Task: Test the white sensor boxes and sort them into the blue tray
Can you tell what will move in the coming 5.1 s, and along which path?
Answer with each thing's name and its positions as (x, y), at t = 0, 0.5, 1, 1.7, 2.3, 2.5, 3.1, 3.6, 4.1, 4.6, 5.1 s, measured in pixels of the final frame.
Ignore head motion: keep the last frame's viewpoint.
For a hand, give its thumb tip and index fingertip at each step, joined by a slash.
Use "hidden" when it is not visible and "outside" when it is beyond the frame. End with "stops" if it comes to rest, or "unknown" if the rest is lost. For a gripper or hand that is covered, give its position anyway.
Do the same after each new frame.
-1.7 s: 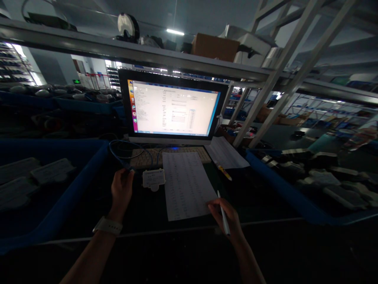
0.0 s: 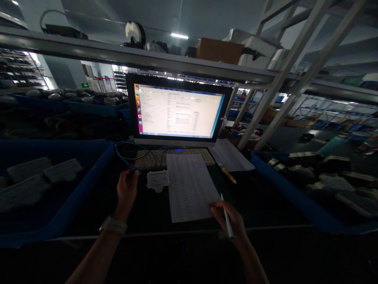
white pen: (227, 217) (225, 216) (225, 215) (229, 216) (228, 219) (227, 218) (228, 218) (228, 218) (226, 217) (218, 211) (203, 186)
right hand: (213, 208)/(213, 210) (212, 208)/(213, 210) (211, 209)/(213, 210) (215, 208)/(214, 209) (214, 211)/(213, 214) (214, 211)/(213, 214) (213, 211)/(213, 213) (213, 210)/(213, 213) (212, 211)/(211, 212) (210, 211)/(207, 209) (199, 188)/(195, 186)

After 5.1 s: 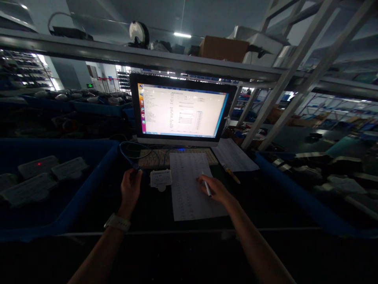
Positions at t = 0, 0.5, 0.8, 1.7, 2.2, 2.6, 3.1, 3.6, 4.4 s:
white pen: (206, 185) (205, 188) (206, 194) (202, 190) (204, 194) (207, 199) (217, 172) (207, 172) (207, 172)
printed paper checklist: (194, 187) (194, 187) (195, 187) (194, 187) (192, 191) (196, 197) (197, 193) stops
right hand: (203, 188)/(199, 186) (200, 188)/(196, 185) (201, 192)/(196, 188) (193, 193)/(192, 181) (197, 199)/(194, 185) (197, 203)/(197, 193) (210, 167)/(203, 166) (200, 167)/(197, 174) (195, 172)/(200, 179)

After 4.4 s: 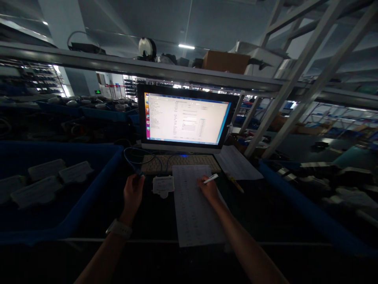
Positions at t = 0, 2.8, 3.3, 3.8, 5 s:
white pen: (210, 179) hidden hidden (318, 174) hidden
blue cable: (126, 158) (149, 161) stops
white sensor box: (163, 185) (372, 192) hidden hidden hidden
white sensor box: hidden hidden hidden (311, 178) (161, 194)
right hand: (197, 179)/(202, 186) (333, 184)/(351, 188) unknown

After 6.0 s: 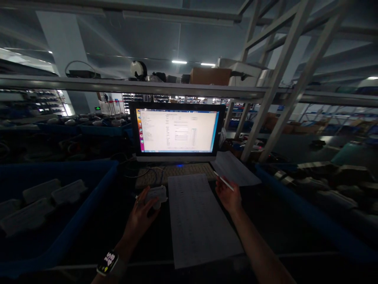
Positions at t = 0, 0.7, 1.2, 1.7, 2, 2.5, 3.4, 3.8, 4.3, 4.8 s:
white pen: (224, 181) (221, 178) (218, 180) (211, 191) (207, 190) (217, 182) (230, 176) (216, 178) (225, 169) (227, 178)
right hand: (228, 181)/(224, 179) (237, 178)/(225, 175) (230, 177)/(221, 176) (210, 189)/(211, 183) (202, 196)/(203, 187) (216, 184)/(216, 180) (239, 178)/(228, 177) (238, 178)/(226, 174) (237, 179)/(226, 175) (232, 179)/(228, 177)

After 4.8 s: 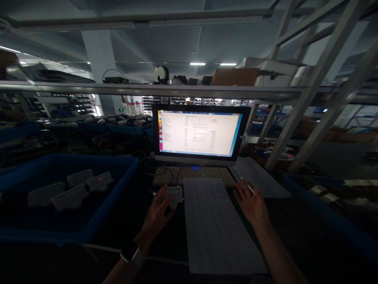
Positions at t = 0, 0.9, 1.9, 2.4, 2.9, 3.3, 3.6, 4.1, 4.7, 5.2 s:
white pen: (248, 186) (246, 186) (246, 187) (278, 204) (308, 217) stops
blue cable: (162, 171) (159, 172) (167, 154) (169, 156) (172, 157) stops
left hand: (171, 207)/(173, 196) (159, 188)/(153, 193) (166, 190)/(164, 184) (166, 192)/(165, 188) stops
right hand: (254, 187)/(249, 185) (250, 188)/(247, 184) (252, 188)/(247, 184) (267, 195)/(262, 191) (287, 215)/(292, 208) (290, 217)/(290, 211) (289, 215)/(295, 207) stops

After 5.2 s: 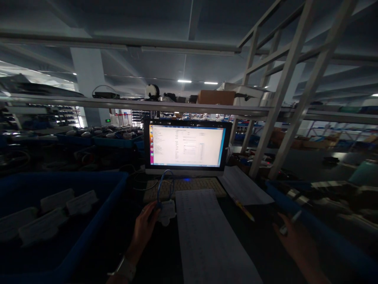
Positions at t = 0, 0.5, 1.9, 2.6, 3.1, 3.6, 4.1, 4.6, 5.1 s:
white pen: (291, 222) (288, 221) (247, 196) (247, 195) (240, 196) (247, 202) (246, 194) (242, 201) (248, 204)
blue cable: (165, 172) (164, 172) (133, 181) stops
left hand: (158, 210)/(159, 204) (158, 210)/(158, 204) (147, 205)/(143, 202) stops
right hand: (274, 222)/(277, 213) (274, 221)/(276, 213) (270, 204)/(254, 197) (268, 203)/(251, 197) (267, 203)/(250, 196) (266, 202)/(248, 196) (264, 203)/(248, 197) (264, 202)/(247, 196) (258, 203)/(249, 199)

